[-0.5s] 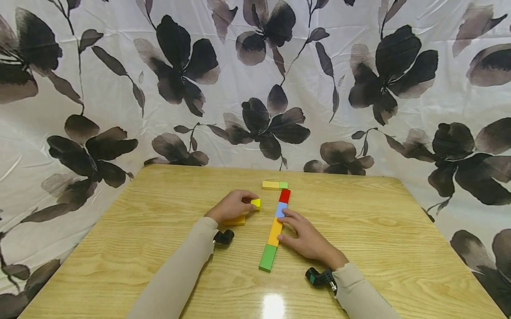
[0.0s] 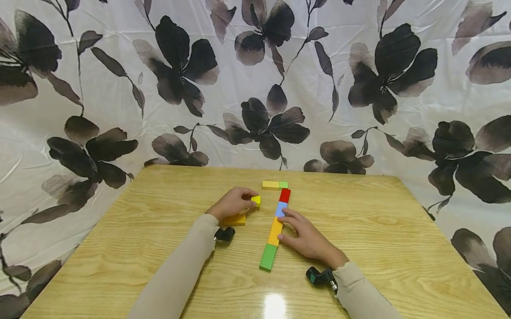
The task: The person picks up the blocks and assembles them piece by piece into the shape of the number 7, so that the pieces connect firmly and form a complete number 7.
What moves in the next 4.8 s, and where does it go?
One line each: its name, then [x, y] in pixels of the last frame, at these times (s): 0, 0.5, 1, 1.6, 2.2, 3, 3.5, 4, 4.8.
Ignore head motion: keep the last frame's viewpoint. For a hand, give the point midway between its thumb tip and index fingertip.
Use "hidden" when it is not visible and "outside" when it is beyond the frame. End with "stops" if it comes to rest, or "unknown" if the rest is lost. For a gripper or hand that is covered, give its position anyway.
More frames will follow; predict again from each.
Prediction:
small yellow cube: [255, 201] [253, 196] [254, 193] [255, 188] [257, 187] [256, 184] stops
left hand: [251, 199] [248, 195] [248, 191] [249, 186] [251, 185] [249, 183] [250, 183] [251, 182] [255, 182]

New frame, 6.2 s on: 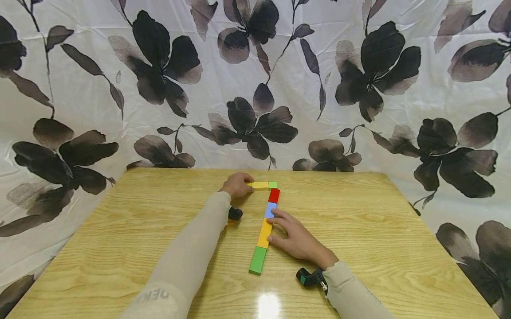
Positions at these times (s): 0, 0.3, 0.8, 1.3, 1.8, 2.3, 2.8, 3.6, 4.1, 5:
left hand: [247, 184] [246, 185] [246, 185] [242, 184] [231, 187] [226, 200] [218, 206] [214, 212] [215, 217] [216, 219]

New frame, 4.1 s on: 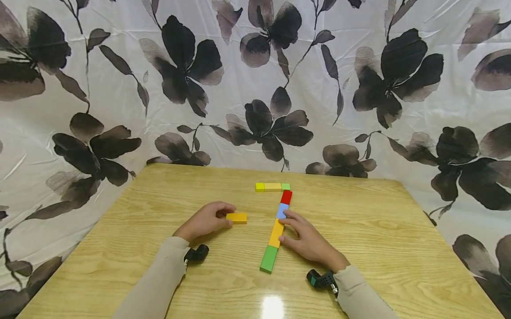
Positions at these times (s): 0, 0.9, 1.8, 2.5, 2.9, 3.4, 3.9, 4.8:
orange rectangular block: [236, 218] [236, 218] [237, 218] [237, 217] [236, 216] [237, 215] [237, 213] [241, 199]
left hand: [229, 214] [230, 217] [232, 217] [232, 215] [232, 214] [232, 214] [233, 211] [238, 198]

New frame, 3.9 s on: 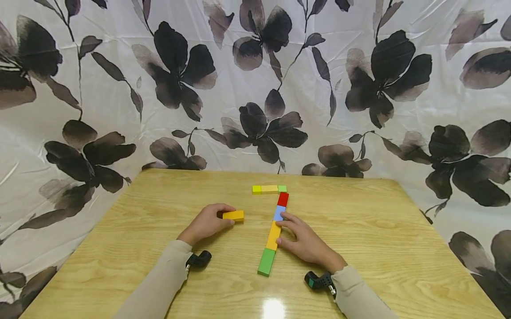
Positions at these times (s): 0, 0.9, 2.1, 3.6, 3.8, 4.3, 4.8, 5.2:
orange rectangular block: [233, 216] [237, 202] [241, 197] [242, 191] stops
left hand: [229, 214] [234, 201] [235, 195] [236, 189] stops

